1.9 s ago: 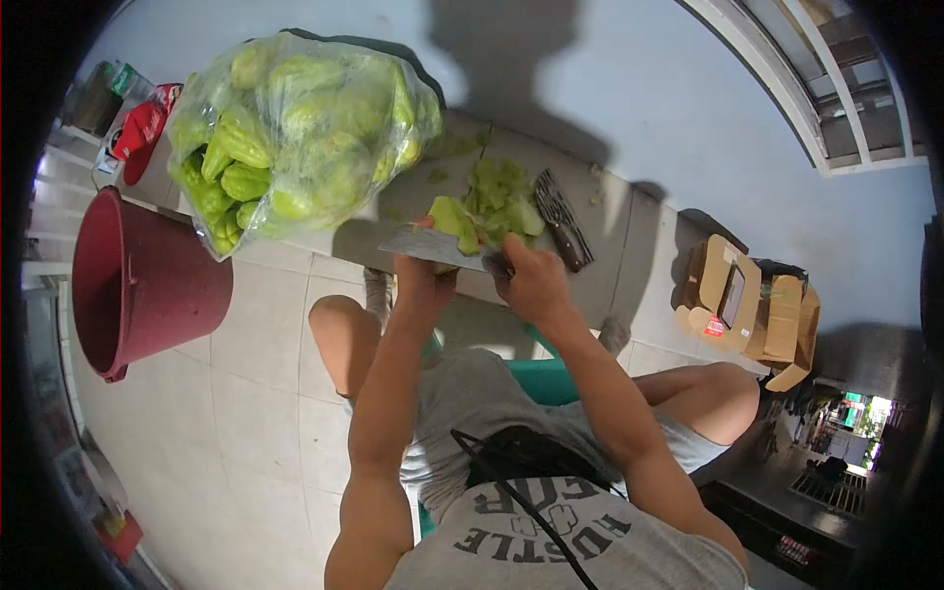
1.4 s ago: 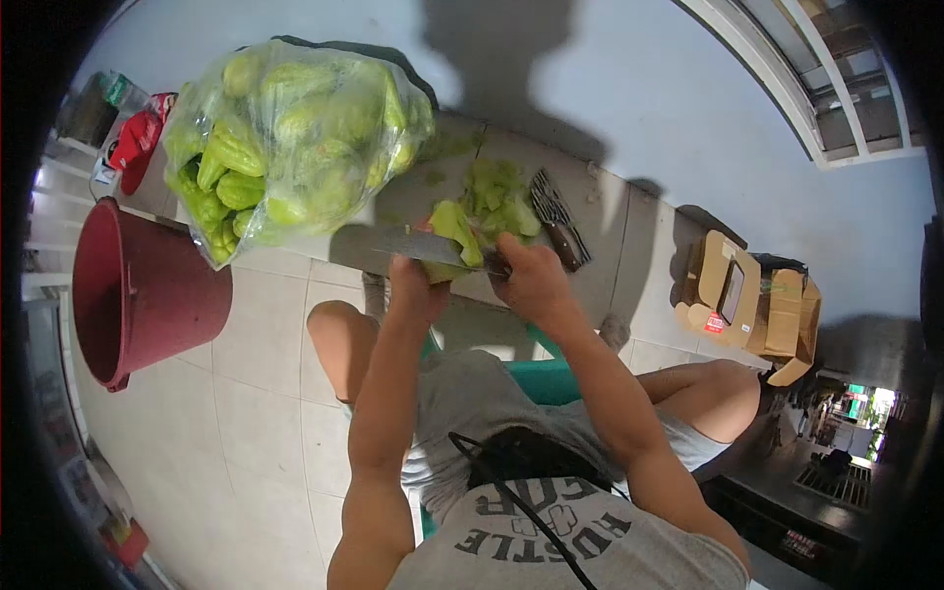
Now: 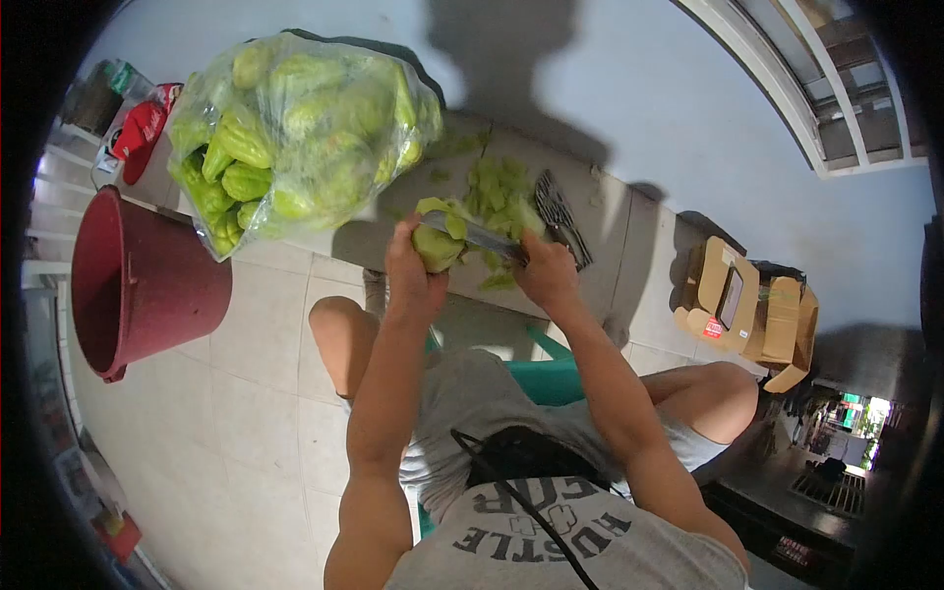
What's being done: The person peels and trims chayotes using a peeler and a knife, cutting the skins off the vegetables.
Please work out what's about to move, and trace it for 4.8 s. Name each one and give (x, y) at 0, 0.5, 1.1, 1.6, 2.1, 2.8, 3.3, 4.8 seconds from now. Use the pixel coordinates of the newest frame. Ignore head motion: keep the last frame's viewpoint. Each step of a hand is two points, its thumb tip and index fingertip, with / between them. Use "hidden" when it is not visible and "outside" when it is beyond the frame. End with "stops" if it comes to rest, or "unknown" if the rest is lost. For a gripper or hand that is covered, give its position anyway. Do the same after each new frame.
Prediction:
large kitchen knife with reddish handle: (487, 239) (496, 226) (486, 233) (448, 259) (491, 234) (498, 214) (484, 237) (489, 237)
pale green chayote: (438, 240) (451, 242) (439, 233) (447, 227) (455, 246) (436, 227) (446, 243) (423, 227)
left hand: (406, 218)/(429, 206) (425, 225)/(452, 216) (412, 211)/(439, 202) (420, 218)/(446, 209) (434, 218)/(458, 207) (402, 206)/(442, 198) (420, 215)/(450, 209) (394, 207)/(417, 199)
right hand: (514, 257)/(527, 247) (524, 256)/(531, 243) (515, 259)/(530, 251) (494, 256)/(511, 248) (521, 256)/(531, 243) (524, 253)/(536, 239) (514, 247)/(527, 239) (495, 269)/(506, 260)

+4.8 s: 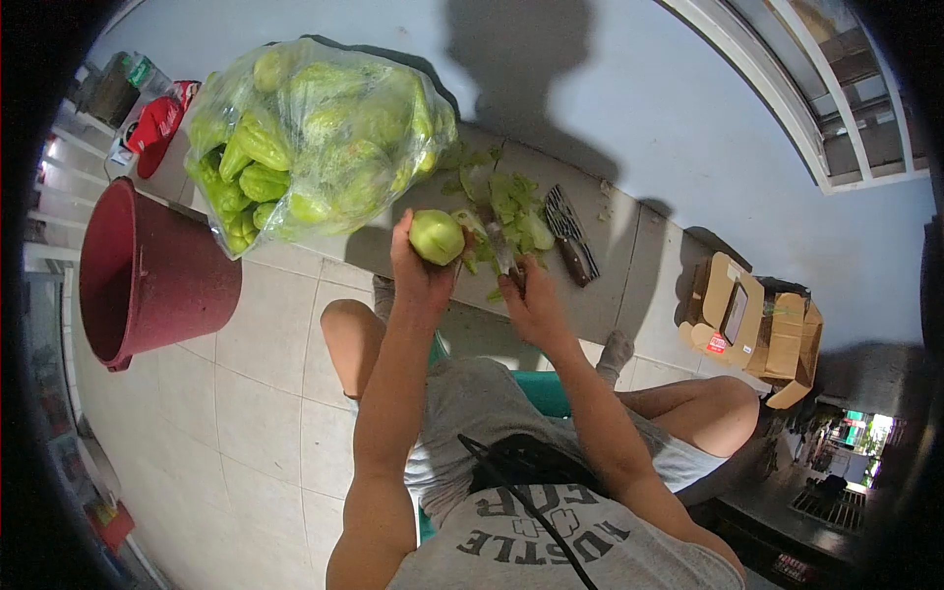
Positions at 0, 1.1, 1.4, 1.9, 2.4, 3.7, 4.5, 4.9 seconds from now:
large kitchen knife with reddish handle: (500, 248) (466, 255) (464, 252) (466, 250) (485, 242) (482, 240) (476, 227) (468, 228)
pale green chayote: (437, 236) (450, 253) (451, 253) (456, 254) (464, 269) (482, 271) (493, 258) (498, 253)
left hand: (410, 215)/(432, 208) (428, 226)/(439, 223) (429, 226)/(439, 224) (427, 225)/(441, 224) (430, 236)/(478, 224) (486, 285)/(487, 248) (496, 266)/(494, 240) (501, 265)/(497, 228)
right hand: (505, 279)/(516, 271) (478, 297)/(482, 290) (479, 295)/(482, 289) (477, 297)/(480, 278) (507, 305)/(513, 302) (494, 307)/(503, 314) (486, 304)/(492, 303) (482, 305)/(492, 294)

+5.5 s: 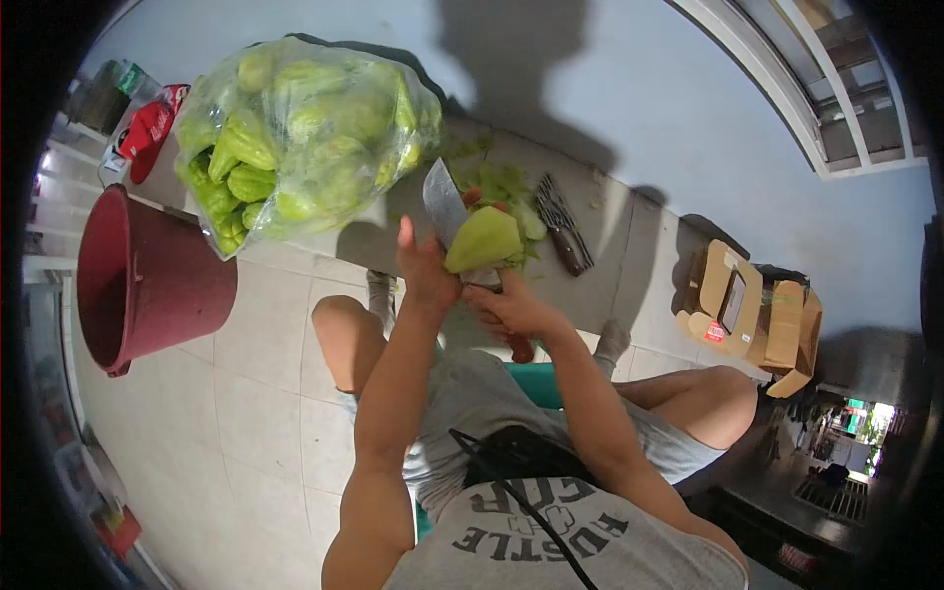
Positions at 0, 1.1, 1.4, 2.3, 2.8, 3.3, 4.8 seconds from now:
large kitchen knife with reddish handle: (453, 224) (448, 241) (446, 232) (528, 213) (509, 191) (504, 231) (501, 220)
pale green chayote: (482, 240) (478, 247) (470, 219) (470, 215) (485, 258) (437, 211) (473, 227)
left hand: (399, 213)/(474, 196) (405, 212)/(478, 204) (399, 195)/(446, 178) (466, 208)/(454, 188) (471, 216)/(487, 231) (416, 186)/(453, 191) (442, 201)/(474, 193)
right hand: (467, 294)/(473, 280) (454, 300)/(466, 289) (453, 271)/(466, 270) (496, 236)/(506, 236) (513, 256)/(520, 216) (504, 261)/(511, 268) (491, 261)/(495, 274)

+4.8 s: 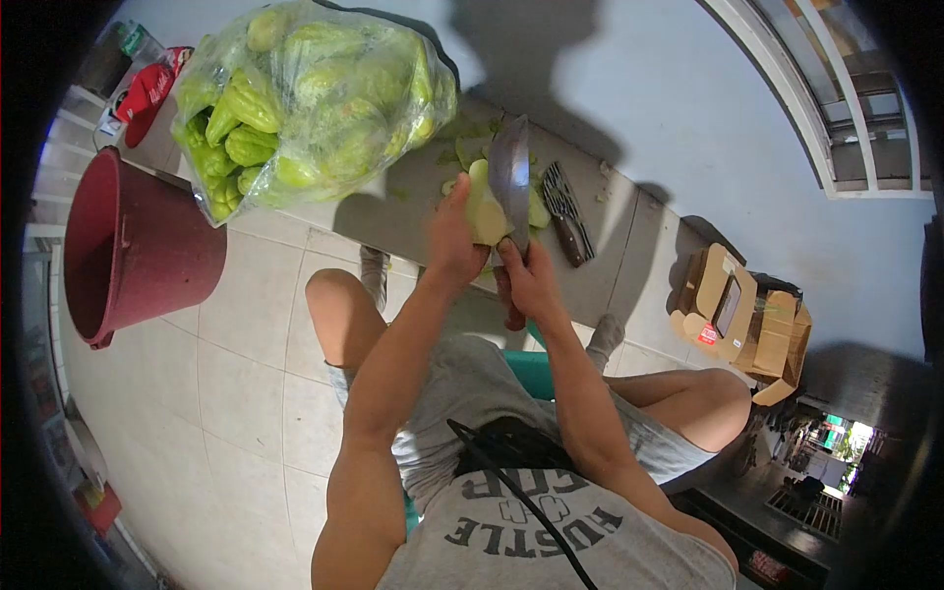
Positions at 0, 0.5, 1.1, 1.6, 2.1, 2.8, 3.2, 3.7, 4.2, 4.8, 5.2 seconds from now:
large kitchen knife with reddish handle: (513, 202) (506, 198) (449, 232) (450, 231) (438, 206) (460, 191) (498, 187) (452, 228) (438, 220) (428, 208) (454, 207)
pale green chayote: (484, 206) (476, 205) (429, 187) (436, 191) (448, 198) (439, 189) (450, 191) (436, 186) (433, 189) (426, 186) (435, 187)
left hand: (454, 176)/(488, 172) (451, 173)/(489, 170) (381, 180)/(422, 158) (388, 179)/(431, 163) (397, 180)/(441, 170) (414, 168)/(447, 161) (413, 162)/(459, 155) (394, 165)/(440, 156) (388, 174)/(436, 162) (383, 174)/(426, 160) (395, 166)/(440, 159)
right hand: (501, 243)/(502, 258) (497, 238)/(496, 254) (489, 283)/(492, 271) (485, 283)/(485, 271) (476, 260)/(477, 247) (483, 244)/(484, 231) (504, 236)/(506, 221) (488, 275)/(493, 265) (476, 273)/(476, 259) (466, 260)/(466, 250) (464, 254)/(475, 242)

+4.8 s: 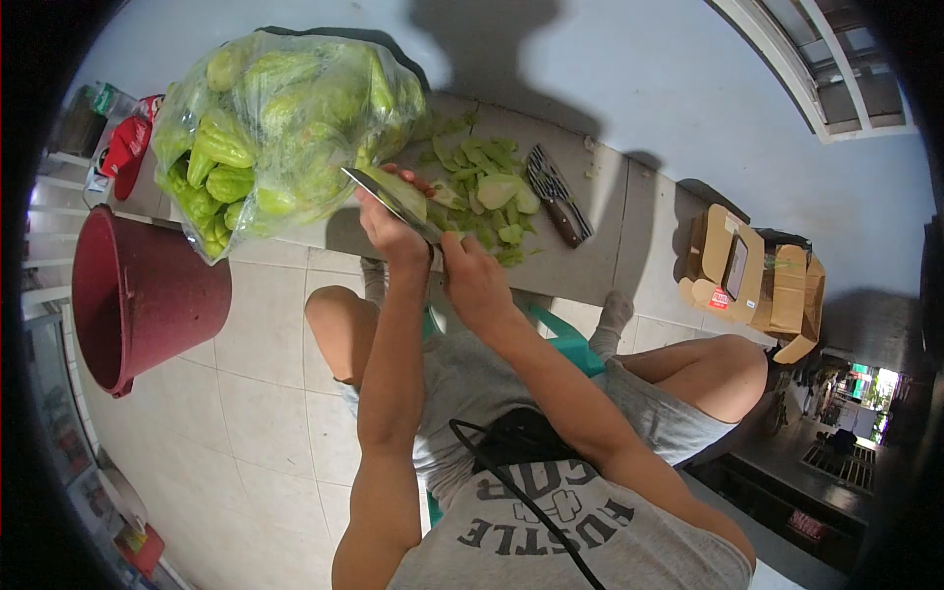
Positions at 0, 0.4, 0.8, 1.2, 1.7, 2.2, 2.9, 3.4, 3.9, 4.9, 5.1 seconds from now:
large kitchen knife with reddish handle: (406, 214) (430, 209) (486, 225) (482, 213) (482, 199) (483, 193) (508, 186) (472, 217) (479, 197) (438, 223) (434, 211)
pale green chayote: (398, 193) (408, 193) (425, 197) (437, 201) (450, 205) (455, 194) (446, 193) (429, 195) (449, 195) (418, 188) (425, 189)
left hand: (354, 190)/(394, 168) (365, 180)/(409, 164) (385, 168)/(433, 159) (395, 173)/(437, 164) (419, 176)/(477, 173) (428, 172)/(462, 177) (408, 180)/(456, 173) (391, 171)/(433, 158) (421, 174)/(447, 173) (373, 181)/(416, 163) (380, 180)/(421, 164)
right hand: (451, 259)/(450, 250) (448, 254)/(457, 241) (486, 260)/(496, 272) (479, 258)/(492, 273) (466, 245)/(476, 260) (471, 241)/(480, 256) (513, 236)/(516, 236) (477, 260)/(490, 276) (475, 240)/(486, 253) (478, 265)/(480, 254) (475, 256)/(475, 244)

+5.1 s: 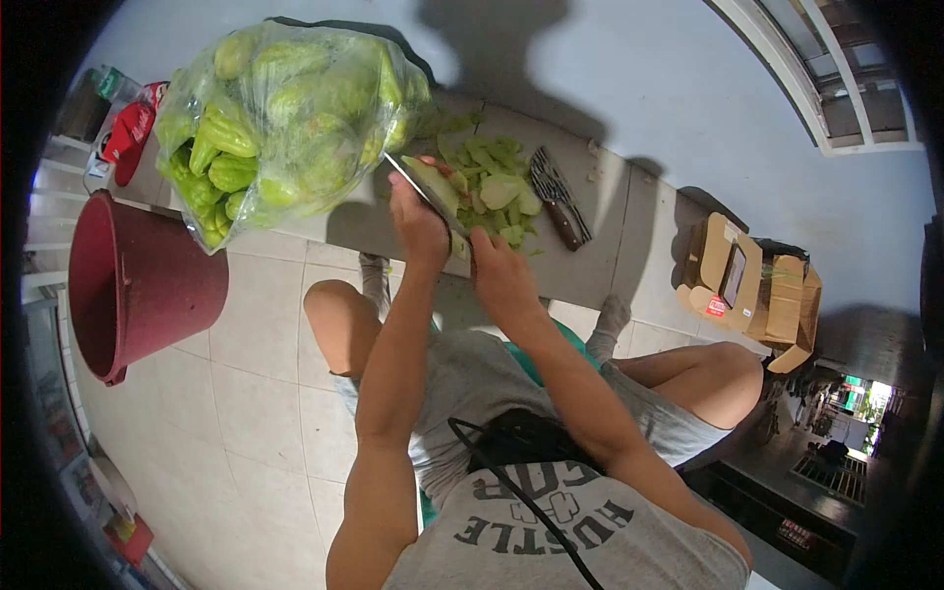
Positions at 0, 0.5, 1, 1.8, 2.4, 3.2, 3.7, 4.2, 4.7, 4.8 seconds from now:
large kitchen knife with reddish handle: (438, 208) (516, 177) (511, 172) (540, 180) (505, 179) (543, 205) (541, 208) (538, 214) (559, 217) (563, 210)
pale green chayote: (431, 186) (435, 191) (437, 188) (437, 195) (509, 230) (445, 183) (421, 198) (102, 297) hidden hidden
left hand: (386, 175)/(427, 161) (396, 166)/(442, 161) (407, 152)/(441, 153) (410, 167)/(448, 171) (502, 241)/(525, 208) (437, 159)/(460, 139) (403, 174)/(423, 167) (95, 314)/(100, 290) (483, 219)/(483, 198) (497, 201)/(497, 173)
right hand: (478, 255)/(477, 242) (509, 219)/(515, 210) (509, 203)/(514, 200) (550, 199)/(556, 200) (526, 230)/(540, 217) (547, 243)/(567, 244) (543, 248)/(562, 246) (542, 254)/(562, 254) (558, 242)/(567, 238) (562, 244)/(569, 238)

